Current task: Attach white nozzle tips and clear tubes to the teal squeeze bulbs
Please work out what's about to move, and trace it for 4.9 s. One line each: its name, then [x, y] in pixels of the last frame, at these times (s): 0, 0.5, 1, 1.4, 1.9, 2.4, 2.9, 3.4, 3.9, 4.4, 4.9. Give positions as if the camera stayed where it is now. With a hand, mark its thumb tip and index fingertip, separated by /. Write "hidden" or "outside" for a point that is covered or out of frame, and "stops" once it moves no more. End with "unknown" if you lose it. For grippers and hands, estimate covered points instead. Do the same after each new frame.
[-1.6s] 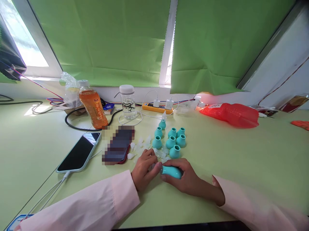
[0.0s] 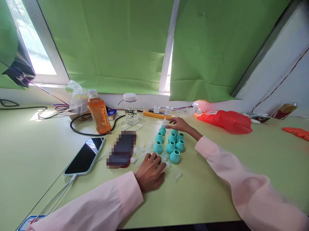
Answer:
teal squeeze bulb with clear neck: [163, 130] [170, 115] [182, 175] [178, 180] [175, 183] [174, 176] [177, 173] stops
white nozzle tip: [165, 121] [182, 108] [181, 158] [166, 171] [155, 158] hidden hidden hidden hidden hidden hidden
left hand: [164, 173]/[164, 168] [174, 196]/[185, 190] [169, 179]/[173, 180] [164, 176]/[163, 172] [155, 148]/[151, 166] [158, 158]/[160, 154] [166, 168]/[169, 165] [166, 169]/[168, 171] [166, 171]/[167, 169] [162, 165]/[165, 168] [152, 148]/[152, 148]
right hand: [167, 127]/[168, 121] [175, 110]/[174, 109] [180, 168]/[177, 164] [169, 180]/[168, 177] [166, 184]/[161, 176] [168, 179]/[162, 166] [168, 172]/[165, 166] [169, 173]/[166, 166] [169, 172]/[166, 165] [169, 172]/[166, 165] [170, 177]/[168, 168]

